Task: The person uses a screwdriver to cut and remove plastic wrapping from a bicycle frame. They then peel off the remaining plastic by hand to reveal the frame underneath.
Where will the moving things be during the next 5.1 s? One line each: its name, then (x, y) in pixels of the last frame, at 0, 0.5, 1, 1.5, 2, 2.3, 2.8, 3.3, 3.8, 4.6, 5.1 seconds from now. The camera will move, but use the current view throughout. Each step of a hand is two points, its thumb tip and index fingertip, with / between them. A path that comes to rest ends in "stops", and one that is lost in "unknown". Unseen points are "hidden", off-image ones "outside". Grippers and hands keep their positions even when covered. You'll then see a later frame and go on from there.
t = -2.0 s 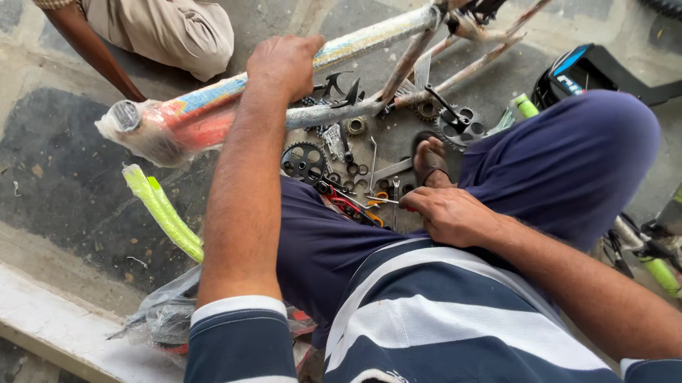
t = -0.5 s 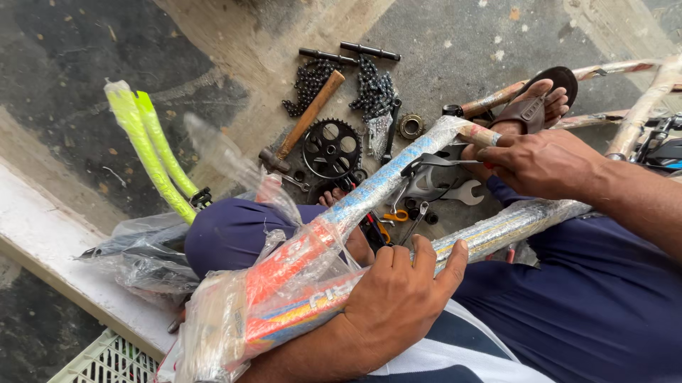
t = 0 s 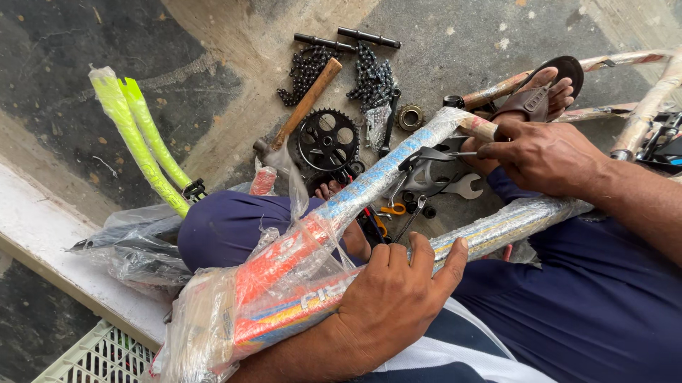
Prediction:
plastic-wrapped bicycle frame: (474, 237) (474, 235) (473, 232) (475, 234) (452, 225) (456, 220) (460, 223) (463, 234) (459, 244) (459, 258) (461, 228)
red-handled screwdriver: (485, 154) (484, 152) (487, 161) (491, 154) (484, 155) (484, 160) (467, 160) (467, 161) (469, 161) (467, 167) (503, 158)
left hand: (435, 280)/(458, 242) (436, 279)/(460, 241) (441, 274)/(461, 235) (447, 273)/(460, 234) (428, 217)/(413, 197) (424, 163)/(419, 159) (429, 161)/(422, 153) (429, 163)/(426, 160) (433, 164)/(426, 158) (433, 169)/(426, 160) (435, 167)/(429, 167)
right hand: (508, 164)/(465, 146) (511, 162)/(466, 143) (486, 162)/(483, 153) (486, 163)/(472, 146) (491, 160)/(478, 147) (500, 166)/(477, 145) (474, 167)/(460, 153) (485, 173)/(460, 161) (499, 173)/(458, 160) (489, 181)/(466, 161) (504, 175)/(503, 157)

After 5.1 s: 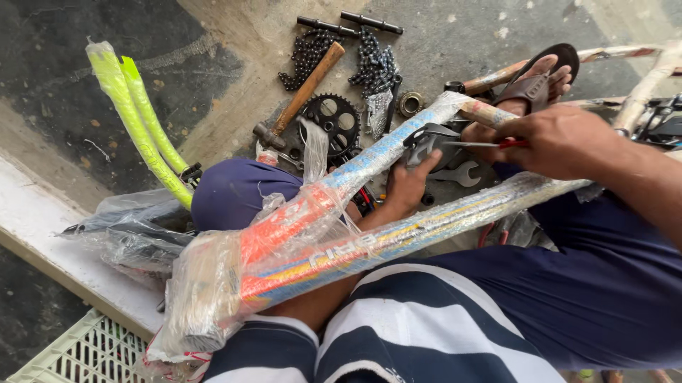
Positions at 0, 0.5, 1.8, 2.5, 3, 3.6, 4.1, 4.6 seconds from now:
plastic-wrapped bicycle frame: (458, 215) (459, 216) (454, 224) (453, 228) (452, 230) (453, 237) (454, 233) (451, 231)
red-handled screwdriver: (501, 144) (488, 142) (484, 147) (483, 147) (477, 144) (483, 156) (483, 155) (481, 148)
left hand: (434, 154)/(428, 155) (432, 178)/(435, 116) (411, 137)/(409, 141) (419, 140)/(411, 141) (408, 139)/(410, 140) (408, 142)/(410, 144) (414, 144)/(412, 143) (423, 142)/(410, 144)
right hand: (502, 160)/(501, 143) (486, 154)/(482, 135) (481, 158)/(481, 141) (482, 158)/(484, 145) (475, 167)/(473, 147) (478, 164)/(481, 156) (473, 157)/(479, 169) (482, 158)/(476, 145)

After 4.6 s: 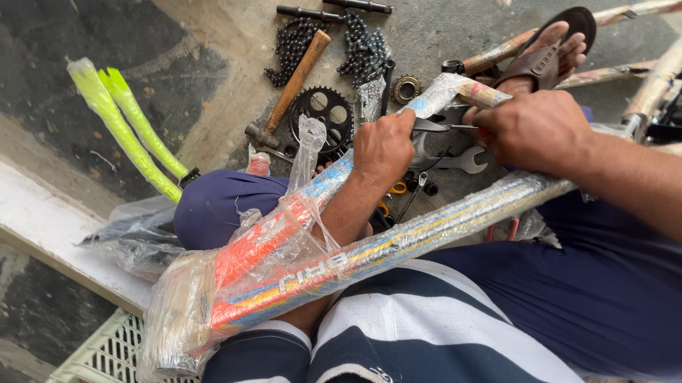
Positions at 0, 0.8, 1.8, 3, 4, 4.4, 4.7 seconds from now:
plastic-wrapped bicycle frame: (453, 219) (448, 219) (445, 217) (442, 221) (440, 197) stops
red-handled screwdriver: (483, 129) (477, 137) (472, 122) (474, 135) (538, 242) (476, 150) (475, 150)
left hand: (420, 126)/(406, 129) (402, 125)/(400, 131) (397, 125)/(398, 128) (399, 126)/(397, 131) (398, 114)/(397, 119) (405, 109)/(402, 115) (408, 107)/(402, 120)
right hand: (483, 140)/(478, 125) (472, 142)/(480, 145) (483, 135)/(484, 116) (470, 146)/(476, 138) (531, 265)/(530, 240) (476, 165)/(478, 142) (469, 161)/(472, 140)

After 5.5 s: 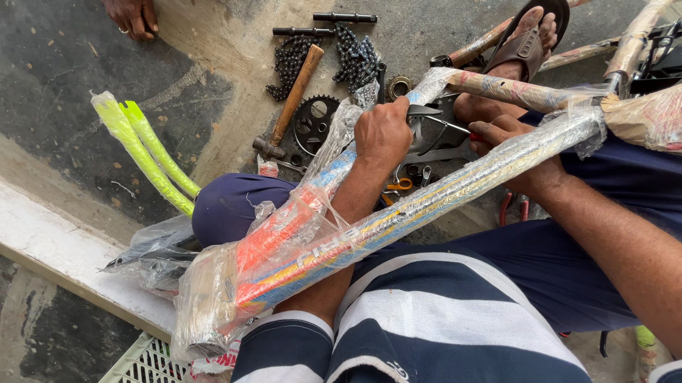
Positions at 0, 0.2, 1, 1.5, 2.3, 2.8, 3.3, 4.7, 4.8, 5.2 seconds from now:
red-handled screwdriver: (473, 135) (473, 136) (474, 132) (473, 126) (477, 134) (479, 128) (475, 132) (460, 110) (451, 106) (445, 104)
right hand: (468, 142)/(470, 124) (468, 142)/(470, 124) (467, 144)/(475, 126) (477, 143)/(472, 114) (473, 140)/(483, 131) (473, 137)/(478, 122) (465, 140)/(471, 123) (426, 111)/(437, 92) (415, 109)/(423, 83) (414, 115)/(416, 94)

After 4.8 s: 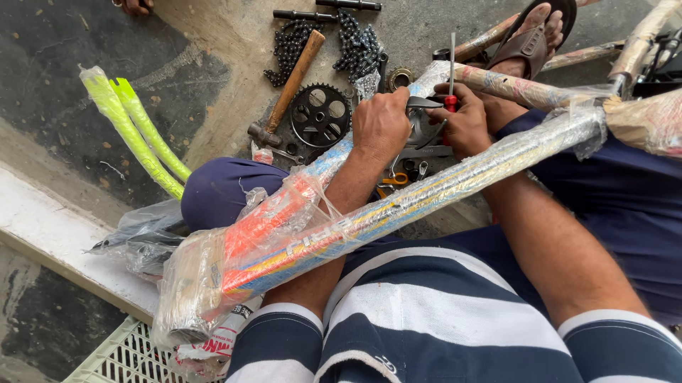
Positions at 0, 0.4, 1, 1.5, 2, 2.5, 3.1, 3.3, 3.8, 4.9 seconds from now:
plastic-wrapped bicycle frame: (448, 183) (447, 192) (443, 180) (449, 186) (455, 195) (458, 214) (459, 218) (461, 218) (459, 217) (452, 205)
red-handled screwdriver: (451, 99) (444, 96) (447, 97) (554, 217) (626, 41) (424, 78) (431, 89) (430, 88) (431, 84) (483, 103)
left hand: (401, 99)/(400, 109) (402, 105)/(401, 114) (396, 98)/(400, 103) (404, 99)/(404, 104) (406, 101)/(408, 107) (411, 108)/(411, 114) (414, 112)/(413, 113) (414, 112)/(413, 114) (413, 111)/(411, 115) (411, 103)/(410, 108)
right hand: (414, 100)/(423, 74) (413, 106)/(416, 85) (405, 93)/(413, 77) (566, 236)/(547, 208) (566, 86)/(573, 40) (427, 110)/(417, 70) (428, 116)/(423, 87) (427, 115)/(422, 88) (421, 116)/(417, 87) (497, 115)/(479, 98)

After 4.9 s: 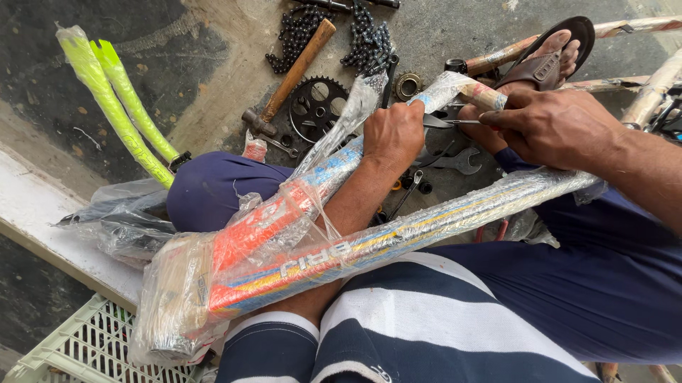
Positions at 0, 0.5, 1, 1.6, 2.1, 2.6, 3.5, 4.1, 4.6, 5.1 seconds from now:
right hand: (500, 137)/(484, 116) (500, 138)/(484, 118) (487, 148)/(487, 125) (492, 137)/(489, 123) (489, 138)/(482, 119) (489, 144)/(480, 118) (483, 142)/(473, 121) (498, 131)/(492, 114) stops

